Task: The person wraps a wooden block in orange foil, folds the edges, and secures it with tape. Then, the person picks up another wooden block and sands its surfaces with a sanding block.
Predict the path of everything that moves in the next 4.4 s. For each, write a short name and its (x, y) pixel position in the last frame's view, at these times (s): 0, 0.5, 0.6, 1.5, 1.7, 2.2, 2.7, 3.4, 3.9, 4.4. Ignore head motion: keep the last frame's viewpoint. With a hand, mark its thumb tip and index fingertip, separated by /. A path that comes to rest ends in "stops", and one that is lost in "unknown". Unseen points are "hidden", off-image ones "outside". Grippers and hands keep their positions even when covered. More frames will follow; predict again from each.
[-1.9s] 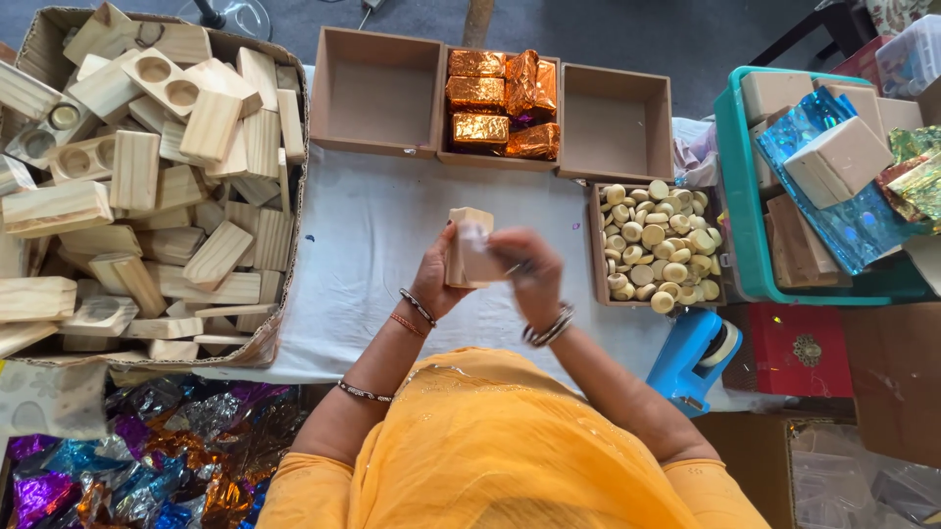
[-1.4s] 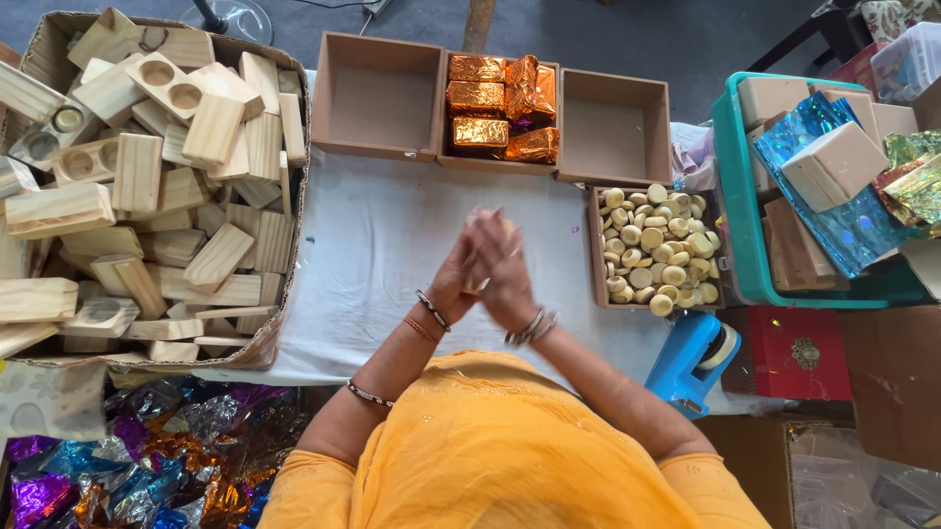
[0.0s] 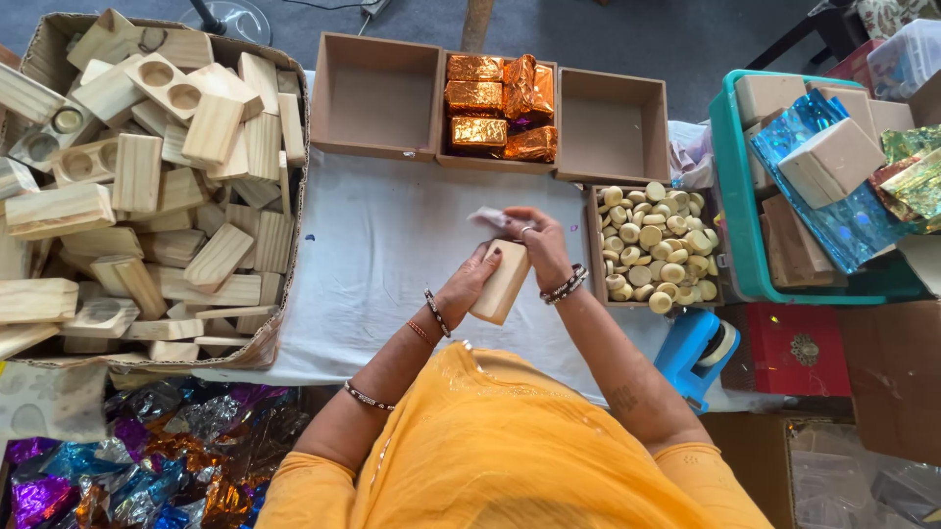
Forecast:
pale wooden block: (500, 281) (497, 272) (502, 270) (478, 247) (488, 267) (494, 276) (490, 261) (506, 269) (489, 267) (503, 271)
small whitish piece of sandpaper: (494, 220) (500, 218) (505, 223) (499, 226) (498, 227) (496, 234) (482, 258) (504, 216) (486, 228) (516, 207)
left hand: (496, 252)/(507, 245) (486, 234)/(509, 231) (491, 234)/(511, 232) (459, 234)/(489, 234) (479, 239)/(502, 247) (486, 244)/(512, 242) (482, 241)/(510, 239) (493, 244)/(514, 242) (473, 239)/(499, 242) (492, 246)/(509, 245)
right hand: (509, 225)/(503, 215) (505, 221)/(494, 206) (515, 217)/(503, 208) (463, 278)/(448, 258) (506, 217)/(493, 218) (494, 233)/(480, 210) (487, 259)/(471, 241) (517, 210)/(504, 206) (492, 244)/(476, 229) (520, 211)/(506, 212)

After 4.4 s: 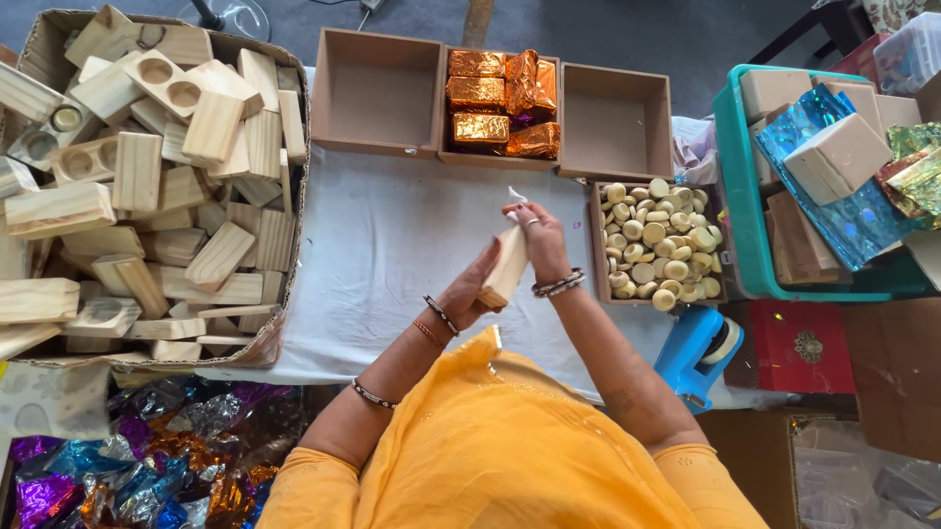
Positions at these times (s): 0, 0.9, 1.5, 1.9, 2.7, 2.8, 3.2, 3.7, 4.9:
pale wooden block: (504, 269) (498, 260) (506, 276) (491, 249) (507, 277) (509, 268) (498, 283) (499, 251) (492, 249)
small whitish piece of sandpaper: (518, 204) (548, 211) (508, 220) (481, 252) (519, 220) (538, 228) (489, 239) hidden (479, 264)
left hand: (493, 244)/(510, 242) (481, 242)/(510, 244) (497, 249)/(519, 254) (474, 235)/(489, 218) (505, 252)/(512, 243) (508, 254)/(502, 238) (498, 254)/(517, 248) (474, 237)/(503, 235) (486, 235)/(506, 232)
right hand: (522, 209)/(507, 210) (543, 222)/(537, 220) (511, 220)/(499, 229) (489, 273)/(480, 250) (529, 220)/(515, 209) (548, 219)/(526, 213) (502, 238)/(484, 212) (470, 275)/(472, 236) (511, 257)/(500, 241)

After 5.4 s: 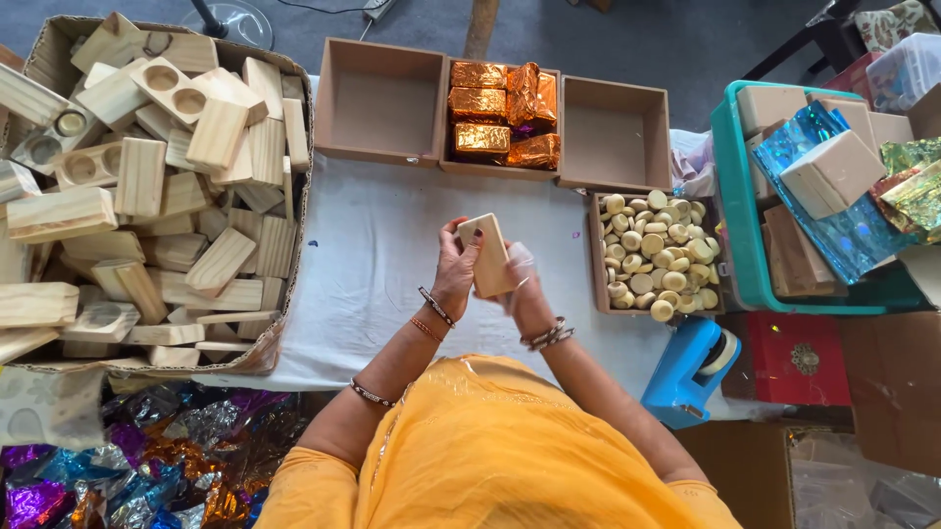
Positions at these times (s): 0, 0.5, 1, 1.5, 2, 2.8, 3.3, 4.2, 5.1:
pale wooden block: (487, 256) (526, 282) (498, 284) (486, 280) (502, 262) (503, 189) (513, 196) (514, 280) (503, 249)
small whitish piece of sandpaper: (516, 273) (558, 230) (495, 240) (477, 259) (478, 276) (469, 321) (464, 346) (530, 232) (528, 286)
left hand: (480, 235)/(472, 220) (518, 289)/(527, 270) (487, 249)/(513, 262) (479, 248)/(503, 245) (483, 248)/(504, 247) (483, 169)/(493, 157) (495, 173)/(501, 156) (514, 247)/(525, 239) (496, 236)/(473, 232)
right hand: (513, 256)/(494, 242) (537, 223)/(536, 230) (492, 248)/(476, 225) (479, 268)/(467, 252) (497, 260)/(480, 248) (426, 368)/(406, 329) (451, 325)/(434, 320) (533, 219)/(521, 230) (534, 243)/(523, 237)

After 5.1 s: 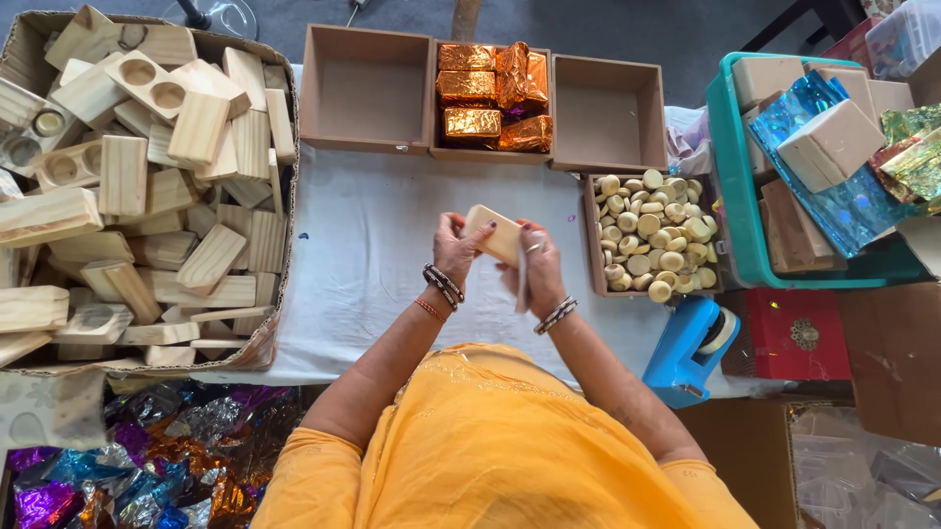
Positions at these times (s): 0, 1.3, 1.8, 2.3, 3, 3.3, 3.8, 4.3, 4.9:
pale wooden block: (496, 237) (513, 262) (516, 276) (509, 281) (496, 264) (508, 282) (490, 264) (505, 276) (515, 294)
small whitish piece of sandpaper: (522, 273) (539, 225) (542, 215) (516, 240) (502, 251) (496, 256) (485, 265) (537, 234) (548, 231)
left hand: (487, 224)/(464, 221) (519, 256)/(505, 240) (510, 248)/(522, 254) (510, 244)/(518, 231) (482, 232)/(481, 216) (508, 241)/(515, 244) (480, 236)/(509, 237) (508, 255)/(523, 257) (517, 257)/(534, 252)
right hand: (525, 230)/(515, 224) (546, 207)/(520, 202) (549, 200)/(524, 191) (518, 232)/(514, 204) (515, 243)/(515, 215) (525, 209)/(529, 179) (500, 248)/(486, 222) (554, 206)/(529, 210) (562, 211)/(540, 208)

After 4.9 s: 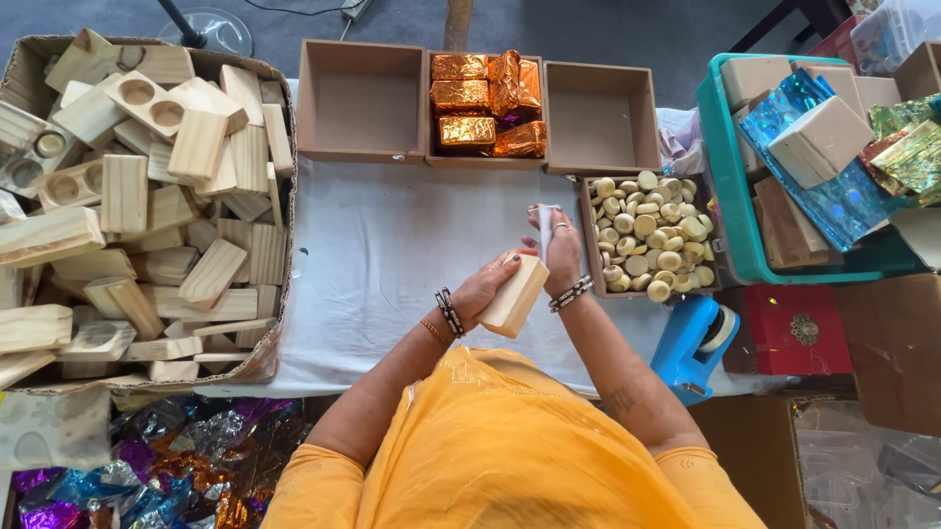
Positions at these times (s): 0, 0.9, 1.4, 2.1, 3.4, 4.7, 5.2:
pale wooden block: (515, 294) (488, 246) (497, 271) (491, 257) (500, 253) (490, 264) (507, 276)
small whitish piece of sandpaper: (545, 231) (522, 274) (503, 237) (514, 263) (496, 273) (522, 272) (541, 224)
left hand: (515, 257)/(532, 252) (472, 233)/(449, 226) (489, 242)/(516, 245) (485, 232)/(492, 216) (487, 236)/(511, 232) (481, 237)/(494, 228) (498, 245)/(515, 231)
right hand: (559, 210)/(537, 208) (513, 248)/(507, 237) (498, 239)/(494, 219) (526, 243)/(512, 220) (501, 267)/(509, 223) (535, 241)/(520, 219) (552, 208)/(540, 185)

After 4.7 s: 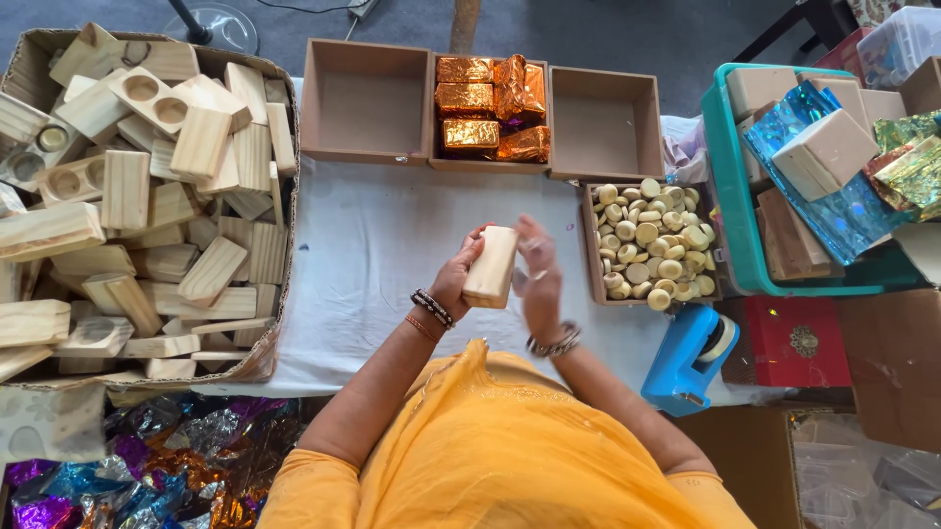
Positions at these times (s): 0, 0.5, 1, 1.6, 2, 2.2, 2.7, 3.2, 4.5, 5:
pale wooden block: (491, 266) (508, 278) (508, 283) (503, 252) (501, 258) (506, 241) (513, 259) (515, 273) stops
small whitish piece of sandpaper: (523, 275) (544, 227) (526, 234) (547, 240) (523, 242) (466, 279) (533, 224) (554, 217) (539, 251) (550, 229)
left hand: (482, 239)/(496, 230) (499, 247)/(517, 233) (502, 249)/(515, 240) (465, 236)/(466, 233) (482, 244)/(512, 251) (471, 245)/(504, 237) (509, 267)/(514, 237) (513, 272)/(514, 253) (498, 250)/(521, 265) (514, 259)/(503, 239)
right hand: (537, 244)/(522, 222) (554, 211)/(543, 188) (540, 224)/(511, 232) (528, 234)/(521, 233) (512, 240)/(514, 216) (472, 284)/(449, 257) (537, 212)/(541, 186) (549, 208)/(524, 208) (551, 222)/(516, 228) (555, 215)/(529, 232)

